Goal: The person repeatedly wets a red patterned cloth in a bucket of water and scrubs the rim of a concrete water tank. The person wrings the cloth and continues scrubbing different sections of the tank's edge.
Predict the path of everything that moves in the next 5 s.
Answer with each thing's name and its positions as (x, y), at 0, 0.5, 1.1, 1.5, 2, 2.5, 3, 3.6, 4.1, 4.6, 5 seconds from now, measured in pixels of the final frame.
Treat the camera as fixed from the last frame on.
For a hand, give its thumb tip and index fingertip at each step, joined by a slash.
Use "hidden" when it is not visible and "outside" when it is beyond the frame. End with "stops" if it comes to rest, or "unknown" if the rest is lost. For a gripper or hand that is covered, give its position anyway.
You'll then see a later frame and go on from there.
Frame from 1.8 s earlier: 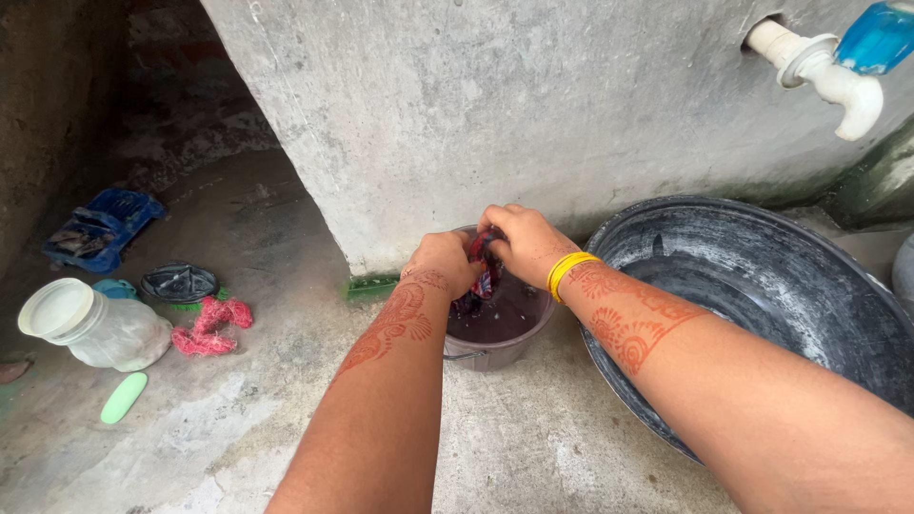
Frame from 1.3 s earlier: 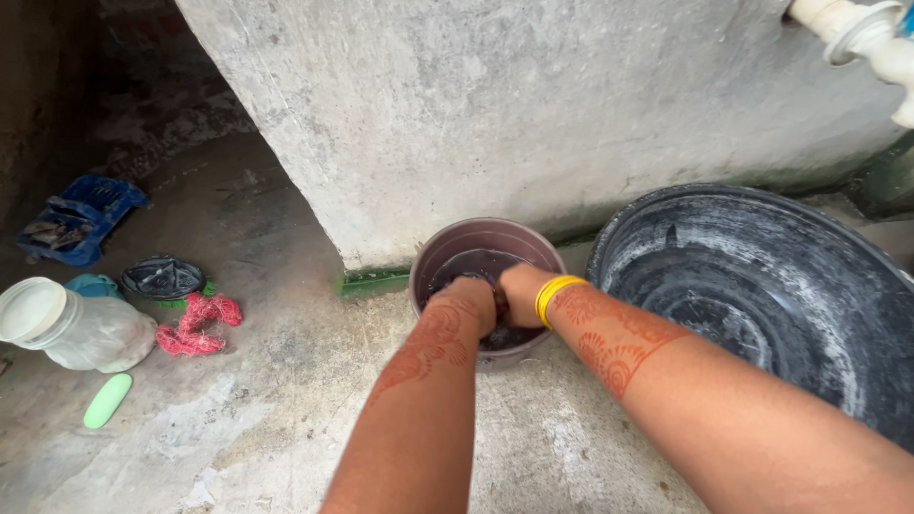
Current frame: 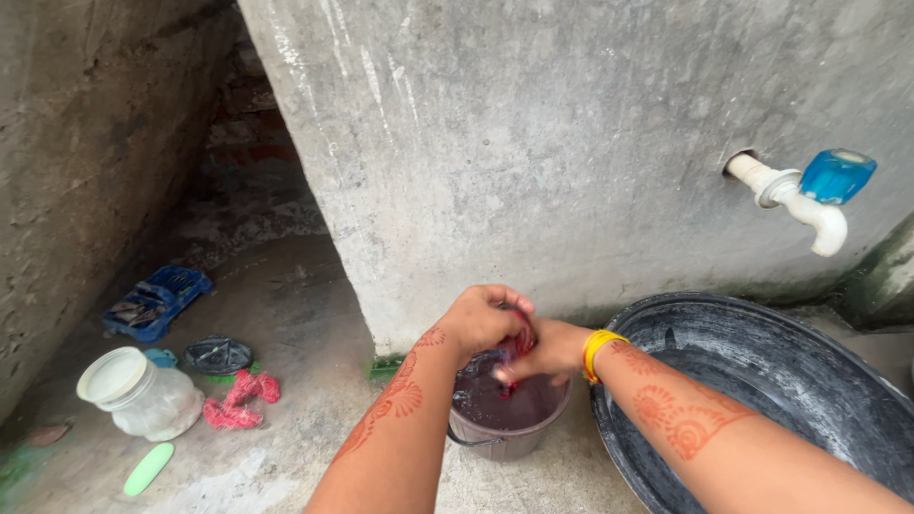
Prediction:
red patterned cloth: (520, 340) (516, 301) (508, 284) (507, 288) (500, 265) (491, 212) (527, 126) outside outside outside outside
left hand: (519, 327)/(528, 311) (488, 334)/(512, 266) (491, 295)/(490, 282) (499, 313)/(488, 279) (483, 279)/(470, 256) (460, 186)/(452, 160) (506, 70)/(505, 70) outside outside outside outside
right hand: (503, 378)/(507, 345) (496, 321)/(503, 310) (509, 290)/(506, 287) (502, 306)/(505, 289) (514, 275)/(514, 260) (497, 256)/(527, 205) (534, 97)/(532, 41) outside outside outside outside

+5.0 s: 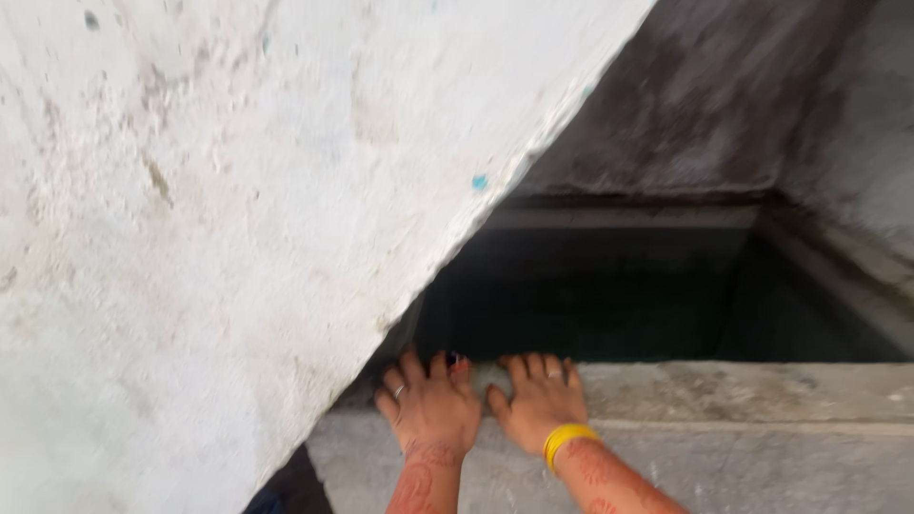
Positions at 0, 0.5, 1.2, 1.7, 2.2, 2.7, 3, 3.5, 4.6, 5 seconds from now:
red patterned cloth: (450, 361) (437, 361) (420, 360) (423, 363) (475, 367) (464, 363) (381, 369) (458, 368) (438, 363) (396, 374)
left hand: (465, 374)/(442, 352) (439, 382)/(449, 349) (420, 377)/(413, 345) (409, 381)/(428, 346) (468, 383)/(475, 357) (450, 384)/(461, 357) (378, 381)/(389, 358) (446, 379)/(460, 353) (430, 369)/(443, 350) (374, 389)/(405, 360)
right hand: (490, 388)/(508, 355) (492, 381)/(510, 352) (488, 380)/(505, 353) (486, 384)/(505, 357) (487, 387)/(507, 359) (485, 385)/(507, 356) (489, 385)/(506, 355) (490, 386)/(504, 357) (495, 375)/(507, 363) (503, 376)/(507, 363)

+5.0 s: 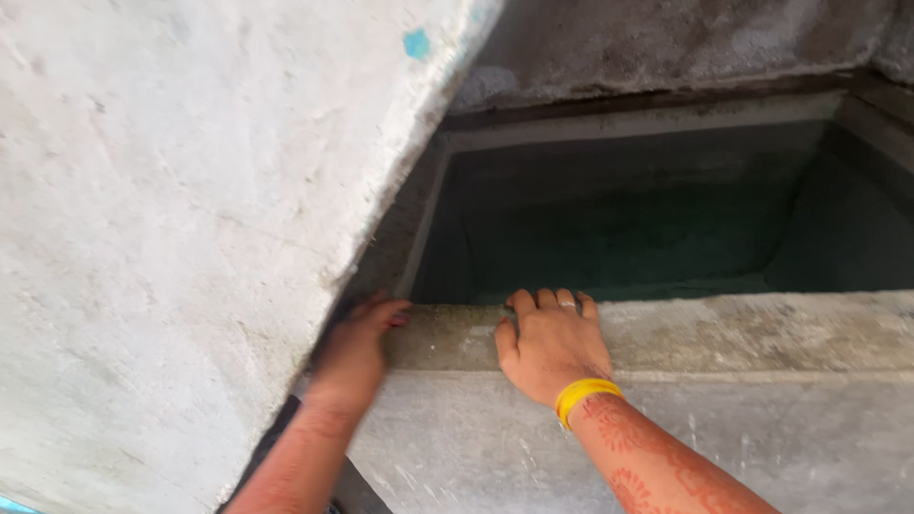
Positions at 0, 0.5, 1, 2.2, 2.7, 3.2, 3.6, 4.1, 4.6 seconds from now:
red patterned cloth: (396, 318) (483, 321) (447, 317) (490, 344) (499, 309) (443, 323) (450, 317) (501, 295) (622, 299)
left hand: (373, 334)/(404, 303) (465, 332)/(492, 301) (439, 332)/(453, 301) (415, 302)/(419, 299) (404, 297)/(413, 294) (403, 299)/(413, 292) (407, 302)/(415, 292) (417, 291)/(417, 297) (408, 291)/(407, 297)
right hand: (509, 320)/(517, 305) (515, 331)/(523, 313) (505, 332)/(523, 308) (468, 331)/(486, 320) (492, 317)/(505, 307) (435, 326)/(447, 298) (459, 311)/(466, 304) (509, 315)/(521, 283) (616, 292)/(641, 283)

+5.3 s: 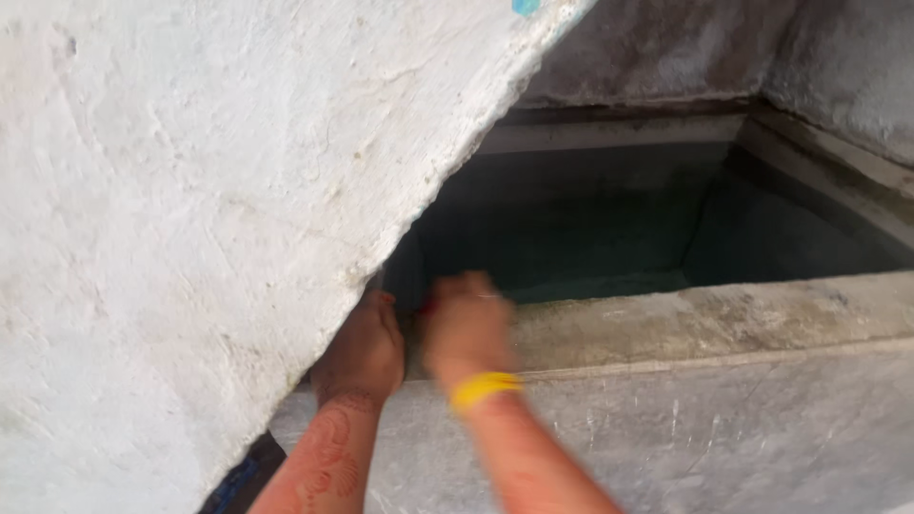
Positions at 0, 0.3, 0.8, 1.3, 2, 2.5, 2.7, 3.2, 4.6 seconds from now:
red patterned cloth: (427, 308) (502, 294) (446, 302) (411, 311) (423, 340) (435, 376) (418, 290) (429, 293) hidden
left hand: (386, 298)/(386, 298) (382, 297)/(382, 296) (383, 297)/(381, 291) (383, 297)/(377, 294) (375, 298)/(372, 303) (464, 294)/(451, 280) (444, 326)/(447, 287) (433, 326)/(442, 285) (413, 317)/(431, 291)
right hand: (448, 316)/(447, 297) (500, 301)/(511, 281) (453, 312)/(455, 290) (416, 304)/(423, 293) (395, 311)/(429, 296) (499, 299)/(531, 268) (499, 300)/(533, 276) (500, 307)/(532, 289) (522, 307)/(535, 289)

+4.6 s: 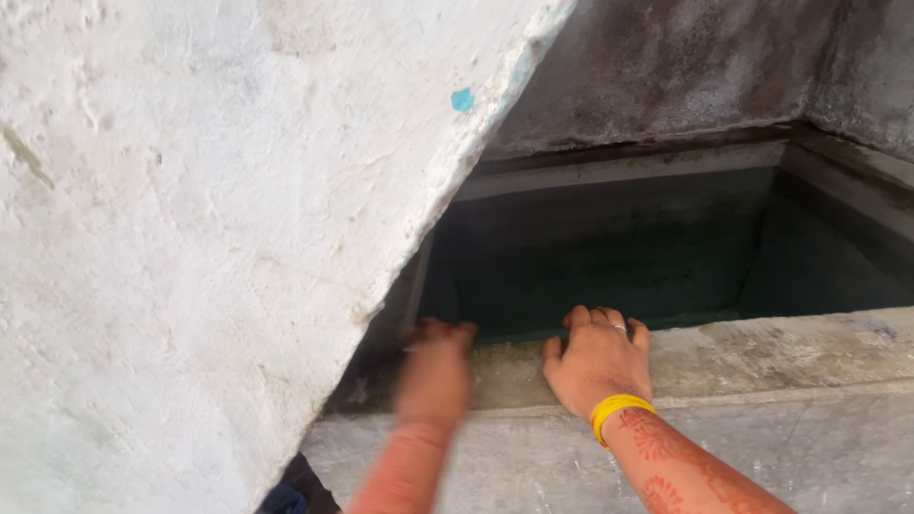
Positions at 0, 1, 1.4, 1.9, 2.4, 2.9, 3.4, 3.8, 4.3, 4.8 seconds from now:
red patterned cloth: hidden (427, 337) (427, 347) (442, 348) (447, 378) (421, 378) (490, 386) (440, 388) (492, 349) (493, 360)
left hand: (454, 350)/(471, 325) (435, 332)/(433, 333) (435, 340)/(434, 340) (444, 343)/(431, 310) (451, 376)/(458, 345) (474, 309)/(467, 280) (486, 383)/(505, 336) (488, 329)/(494, 308) (492, 348)/(488, 299) (500, 365)/(478, 311)
right hand: (555, 340)/(569, 322) (557, 339)/(570, 336) (550, 341)/(565, 342) stops

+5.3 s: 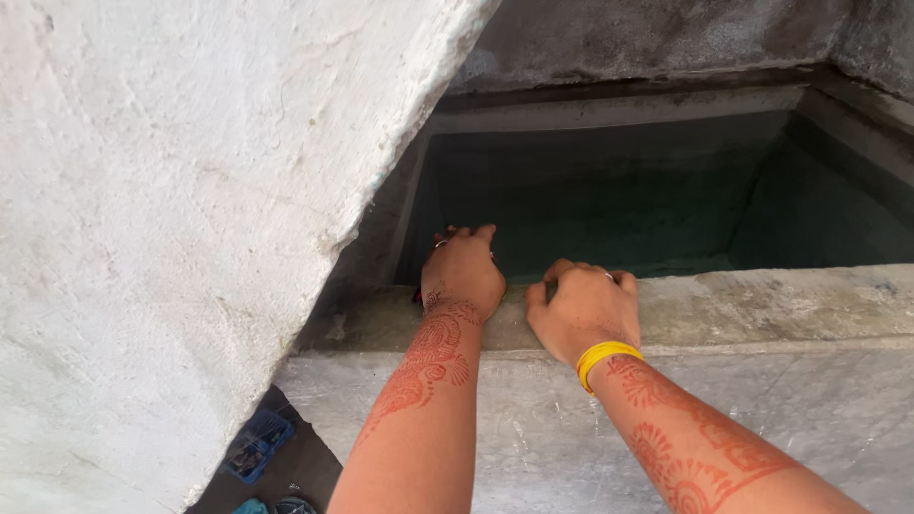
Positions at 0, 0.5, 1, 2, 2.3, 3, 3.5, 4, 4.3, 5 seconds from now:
red patterned cloth: (420, 296) (518, 306) (490, 329) (471, 283) (613, 267) (619, 263) (462, 289) (479, 265) (579, 251) (487, 309)
left hand: (485, 256)/(486, 227) (527, 300)/(524, 289) (424, 287)/(432, 284) (426, 292)/(440, 284) (423, 289)/(438, 284) (423, 289)/(437, 284) (425, 288)/(438, 282) (422, 282)/(435, 276) (418, 282)/(432, 276) (419, 282)/(425, 269)
right hand: (538, 284)/(552, 283) (536, 290)/(551, 290) (567, 247)/(550, 247) (477, 277)/(479, 267) (593, 261)/(612, 255) (610, 271)/(628, 257) (461, 298)/(479, 281) (473, 269)/(493, 257) (575, 261)/(600, 254) (477, 268)/(480, 252)

